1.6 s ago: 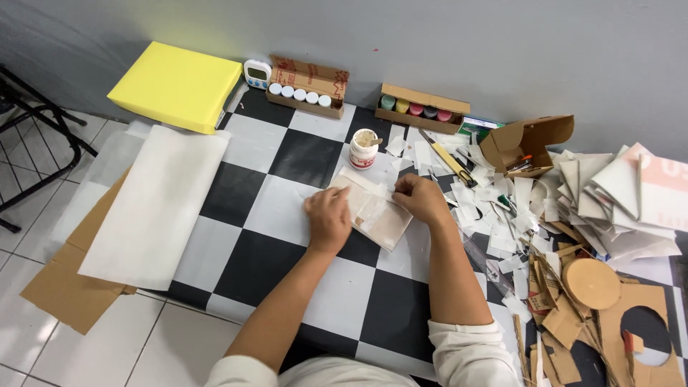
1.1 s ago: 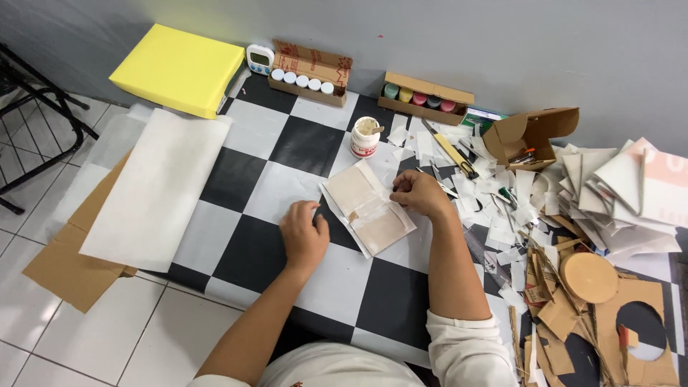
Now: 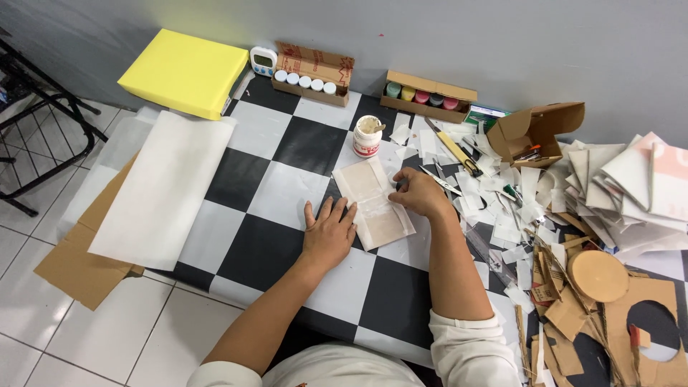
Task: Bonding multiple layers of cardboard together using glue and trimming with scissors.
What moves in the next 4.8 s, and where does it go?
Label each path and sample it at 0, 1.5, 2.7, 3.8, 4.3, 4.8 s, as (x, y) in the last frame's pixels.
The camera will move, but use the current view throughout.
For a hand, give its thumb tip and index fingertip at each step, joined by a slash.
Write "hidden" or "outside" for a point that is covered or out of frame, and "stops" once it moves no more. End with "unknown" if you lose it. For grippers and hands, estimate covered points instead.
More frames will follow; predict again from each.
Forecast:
cardboard panel wrapped in white paper: (373, 203) (408, 173) (420, 176) (412, 172) (410, 168) (413, 176)
left hand: (354, 224)/(354, 206) (387, 172)/(390, 178) (397, 174)/(398, 182) (403, 180)/(405, 184) (403, 177)/(406, 182) (395, 166)/(404, 184)
right hand: (395, 199)/(397, 183) (418, 178)/(425, 160) (429, 179)/(437, 166) (443, 177)/(447, 170) (442, 175)/(441, 177) (438, 180)/(453, 164)

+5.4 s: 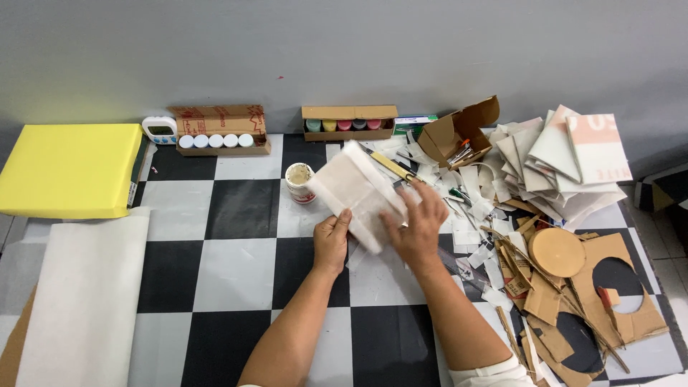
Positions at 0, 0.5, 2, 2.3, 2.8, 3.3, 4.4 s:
cardboard panel wrapped in white paper: (357, 196) (349, 192) (376, 195) (366, 197) (349, 194) (346, 203) (340, 202)
left hand: (349, 213)/(354, 231) (342, 211)/(345, 227) (322, 207)/(340, 210) (361, 220)/(361, 212) (346, 216)/(345, 205) (333, 210)/(333, 207) (337, 208)/(330, 203)
right hand: (380, 209)/(393, 189) (356, 224)/(356, 217) (380, 212)/(383, 214) (374, 215)/(377, 215) (399, 201)/(378, 219) (422, 195)/(425, 188) (452, 194)/(479, 164)

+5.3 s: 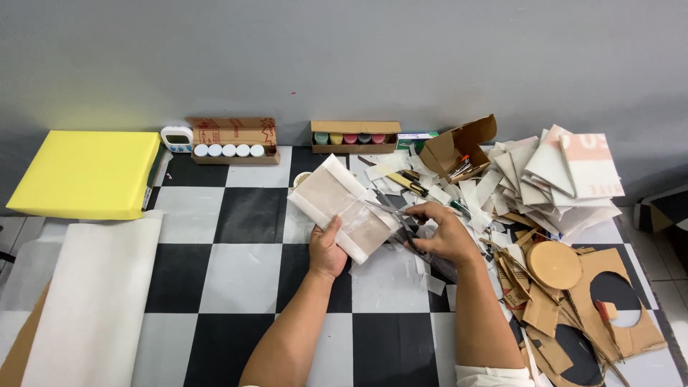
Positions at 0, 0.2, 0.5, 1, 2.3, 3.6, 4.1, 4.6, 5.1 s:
cardboard panel wrapped in white paper: (344, 209) (343, 208) (344, 209) (341, 208) (343, 208) (379, 218) (378, 225) stops
black-handled scissors: (400, 217) (398, 216) (397, 216) (396, 214) (415, 218) hidden hidden hidden hidden
left hand: (339, 217)/(337, 208) (339, 216)/(338, 207) (338, 216)/(338, 208) (336, 215)/(336, 207) (339, 216)/(337, 207) (351, 219)/(363, 222) (358, 225)/(361, 236) (349, 220)/(354, 242) (360, 227)/(360, 240)
right hand: (404, 246)/(407, 212) (404, 242)/(403, 212) (409, 238)/(403, 210) (406, 237)/(402, 208) (414, 224)/(411, 210) (398, 221)/(400, 229) (392, 228)/(397, 235) stops

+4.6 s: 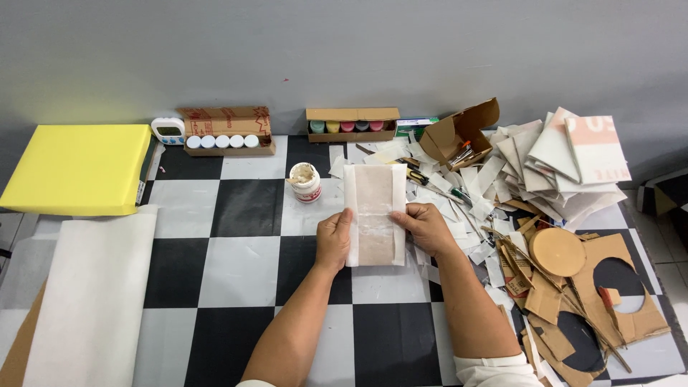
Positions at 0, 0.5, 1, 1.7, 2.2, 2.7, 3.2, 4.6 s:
cardboard panel wrapped in white paper: (375, 214) (377, 216) (375, 230) (378, 263) (378, 264) (401, 212) (403, 204) (409, 177)
left hand: (348, 210)/(352, 232) (359, 216)/(358, 230) (337, 208)/(349, 222) (350, 214)/(353, 229) (352, 212)/(354, 232) (357, 211)/(366, 218) (360, 216)/(362, 224) (345, 205)/(356, 199)
right hand: (391, 215)/(394, 223) (393, 218)/(396, 225) (394, 228)/(401, 235) (396, 224)/(399, 235) (398, 220)/(400, 234) (443, 183)/(436, 195) (455, 183)/(443, 192) (421, 201)/(420, 200)

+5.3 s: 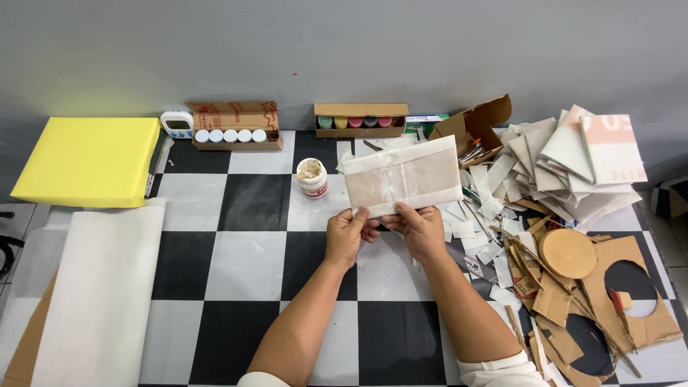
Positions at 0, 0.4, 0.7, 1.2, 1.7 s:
cardboard panel wrapped in white paper: (402, 177) (410, 177) (406, 179) (384, 222) (382, 201)
left hand: (365, 207)/(371, 218) (343, 201)/(364, 205) (356, 207)/(360, 210) (351, 206)/(355, 204) (361, 212)/(364, 200)
right hand: (400, 204)/(400, 212) (405, 202)/(405, 208) (401, 204)/(400, 207) (416, 201)/(416, 186) (409, 206)/(409, 208)

